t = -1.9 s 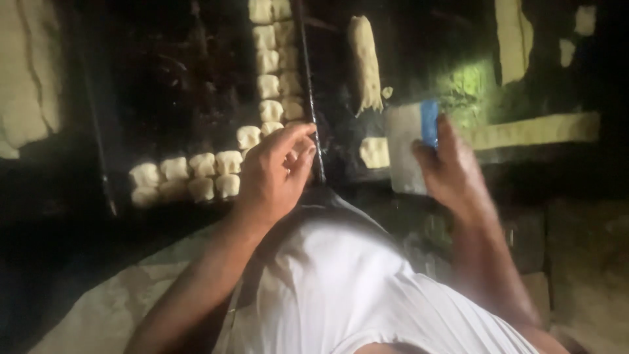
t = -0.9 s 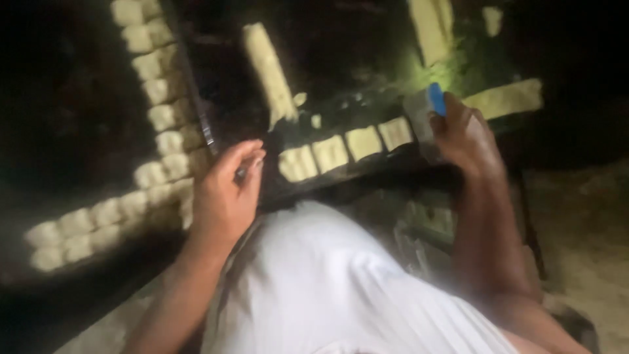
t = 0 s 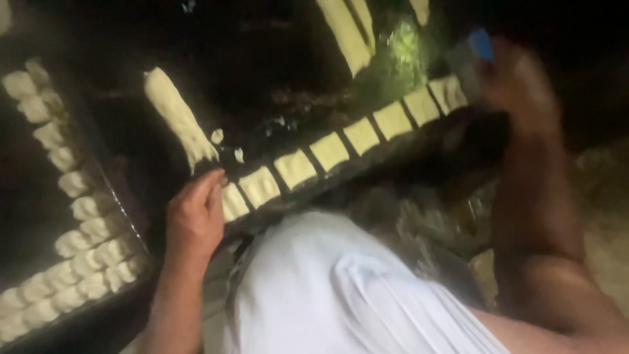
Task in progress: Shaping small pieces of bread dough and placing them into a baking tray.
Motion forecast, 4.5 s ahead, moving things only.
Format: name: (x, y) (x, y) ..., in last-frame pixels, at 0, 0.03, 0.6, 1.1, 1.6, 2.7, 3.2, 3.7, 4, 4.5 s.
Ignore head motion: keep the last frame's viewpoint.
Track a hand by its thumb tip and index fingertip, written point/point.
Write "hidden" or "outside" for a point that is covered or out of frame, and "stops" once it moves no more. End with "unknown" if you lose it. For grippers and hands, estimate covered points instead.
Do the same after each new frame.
blue-handled dough scraper: (470, 64) (479, 61) (460, 66) (280, 75) stops
small dough piece: (232, 203) (232, 203) (240, 196) (213, 226) (169, 215) (160, 232) (143, 229) (69, 236) (83, 235) (107, 226)
left hand: (219, 185)/(222, 169) (223, 186)/(226, 170) (228, 190)/(234, 170) (223, 215)/(215, 197) (198, 192)/(208, 183) (197, 222)/(187, 221) (200, 208)/(205, 185) (154, 205)/(146, 179) (166, 202)/(155, 176) (175, 200)/(179, 180)
right hand: (502, 65)/(504, 62) (498, 65)/(501, 61) (457, 63)/(471, 35) (270, 161)/(255, 139) (224, 187)/(220, 176) (237, 185)/(231, 172) (222, 225)/(211, 207) (295, 129)/(291, 118) (260, 124)/(254, 116) (219, 199)/(198, 192)

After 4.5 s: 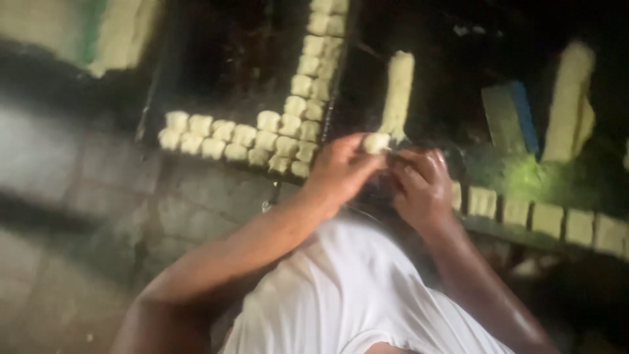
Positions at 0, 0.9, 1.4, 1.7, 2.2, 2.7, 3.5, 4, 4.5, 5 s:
small dough piece: (375, 143) hidden hidden hidden (299, 136) (295, 140) (268, 126) (252, 117) stops
small dough piece: (428, 186) (428, 186) (428, 186) (428, 186) (428, 186) (428, 186) (456, 190) (409, 161) (417, 151) (402, 146)
small dough scrap: outside outside outside outside outside outside outside outside (473, 145) (415, 189)
left hand: (384, 158)/(388, 146) (352, 135)/(339, 109) (275, 127)/(275, 117) (263, 127)/(262, 113) (273, 125)/(271, 109) (288, 139)/(289, 133) (374, 135)/(370, 119) (409, 159)/(410, 136) (413, 152)/(412, 135) (401, 151)/(398, 143)
right hand: (395, 178)/(393, 163) (385, 131)/(384, 128) (400, 161)/(399, 138) (394, 160)/(393, 142) (326, 149)/(326, 131) (418, 177)/(417, 167) (467, 196)/(473, 185) (597, 158)/(597, 148) (478, 156)/(486, 149) (422, 195)/(416, 189)

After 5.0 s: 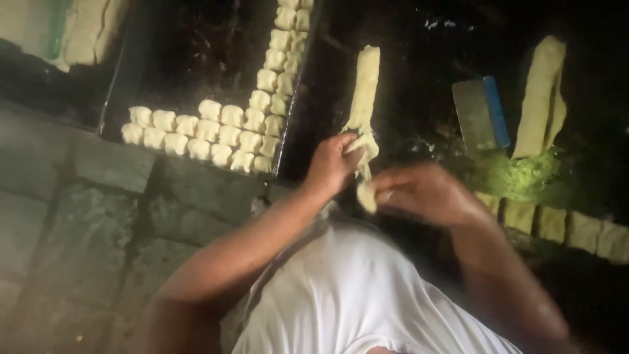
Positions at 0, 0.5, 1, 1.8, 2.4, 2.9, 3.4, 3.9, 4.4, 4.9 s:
small dough piece: (364, 148) (383, 157) (407, 169) (357, 159) (269, 160) (196, 122) (236, 122) (247, 121) (199, 104) (199, 104)
small dough piece: (452, 196) (452, 196) (452, 196) (452, 196) (452, 196) (452, 196) (452, 196) (452, 196) (437, 204) (339, 141)
left hand: (364, 152)/(362, 144) (381, 164)/(381, 168) (385, 168)/(387, 163) (368, 162)/(377, 151) (292, 159)/(285, 122) (189, 113)/(183, 102) (250, 123)/(251, 114) (243, 109)/(248, 106) (377, 183)/(379, 164) (345, 153)/(348, 127)
right hand: (382, 200)/(377, 193) (388, 162)/(395, 151) (395, 170)/(397, 161) (377, 185)/(389, 173) (330, 173)/(316, 154) (258, 110)/(248, 100) (402, 129)/(397, 132) (503, 188)/(497, 178) (447, 213)/(452, 205) (386, 191)/(378, 181)

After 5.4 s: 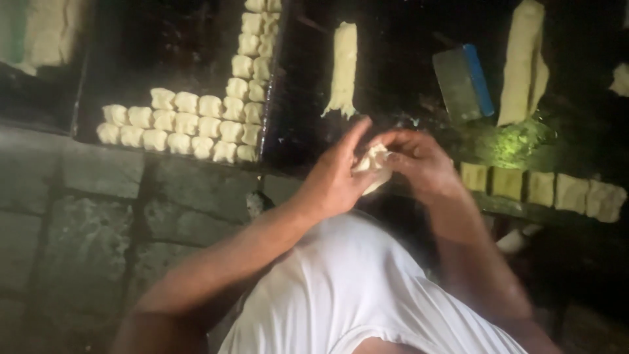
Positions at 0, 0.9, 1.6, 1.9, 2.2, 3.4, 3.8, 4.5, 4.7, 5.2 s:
small dough piece: (374, 165) (402, 168) (330, 154) (272, 146) (163, 91) hidden (121, 104) stops
small dough piece: hidden hidden hidden hidden hidden (472, 180) (354, 152) (315, 163) (315, 135) (343, 132)
ragged dough scrap: (621, 80) (621, 80) hidden hidden hidden hidden hidden hidden (384, 110) (350, 186)
left hand: (379, 169)/(363, 122) (399, 179)/(390, 160) (338, 157)/(341, 143) (274, 149)/(260, 108) (145, 132)/(118, 107) (227, 99)/(228, 66) (353, 165)/(361, 152) (317, 164)/(320, 155) (330, 148)/(325, 141) (343, 134)/(341, 124)
right hand: (383, 157)/(379, 143) (412, 169)/(408, 153) (334, 146)/(335, 118) (299, 145)/(282, 131) (183, 83)/(193, 81) (481, 186)/(487, 176) (404, 161)/(403, 154) unknown

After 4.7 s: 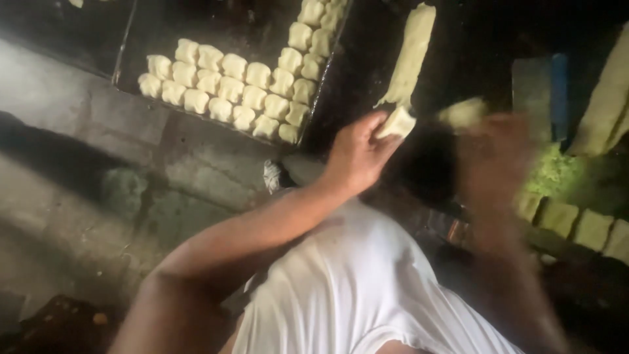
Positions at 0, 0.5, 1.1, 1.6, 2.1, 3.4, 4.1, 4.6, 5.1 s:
small dough piece: (396, 124) (415, 127) (403, 128) (401, 125) (365, 116) (173, 59) (232, 55) stops
small dough piece: (528, 205) (528, 205) (528, 205) (528, 205) (528, 205) (528, 205) (528, 205) (572, 215) (378, 105)
ragged dough scrap: (462, 113) (404, 183) hidden hidden hidden hidden (469, 156) (469, 156) (392, 136)
left hand: (404, 141)/(397, 132) (411, 129)/(409, 118) (401, 133)/(404, 134) (394, 126)/(390, 126) (366, 138)/(371, 123) (198, 77)/(193, 65) (225, 56)/(223, 28) (404, 103)/(421, 86) (385, 117)/(385, 99)
right hand: (452, 134)/(454, 123) (421, 202)/(410, 190) (412, 134)/(425, 121) (417, 118)/(415, 112) (376, 122)/(385, 108) (252, 28)/(255, 24) (608, 190)/(605, 176) (571, 223)/(579, 218) (400, 153)/(411, 127)

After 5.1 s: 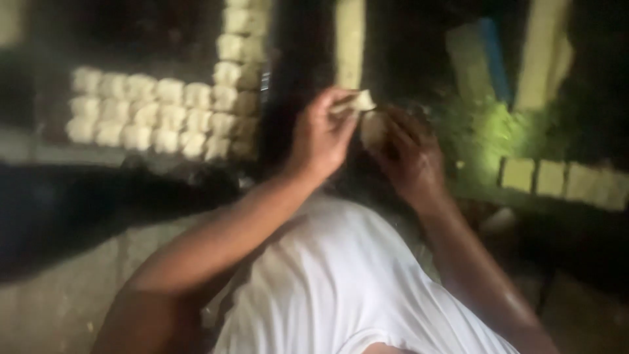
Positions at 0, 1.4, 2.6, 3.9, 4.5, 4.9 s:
small dough piece: (356, 102) (351, 51) (317, 92) hidden hidden (296, 37)
small dough piece: (518, 174) (518, 174) (518, 174) (518, 174) (532, 177) (541, 178)
ragged dough scrap: (372, 131) hidden (418, 131) stops
left hand: (363, 113)/(361, 95) (372, 55)/(368, 33) (347, 107)/(334, 74) (283, 49)/(293, 53) (299, 42)/(306, 40) (392, 109)/(399, 96)
right hand: (382, 146)/(390, 120) (400, 46)/(403, 36) (347, 115)/(356, 101) (362, 40)/(356, 41) (558, 166)/(560, 155) (530, 192)/(543, 181)

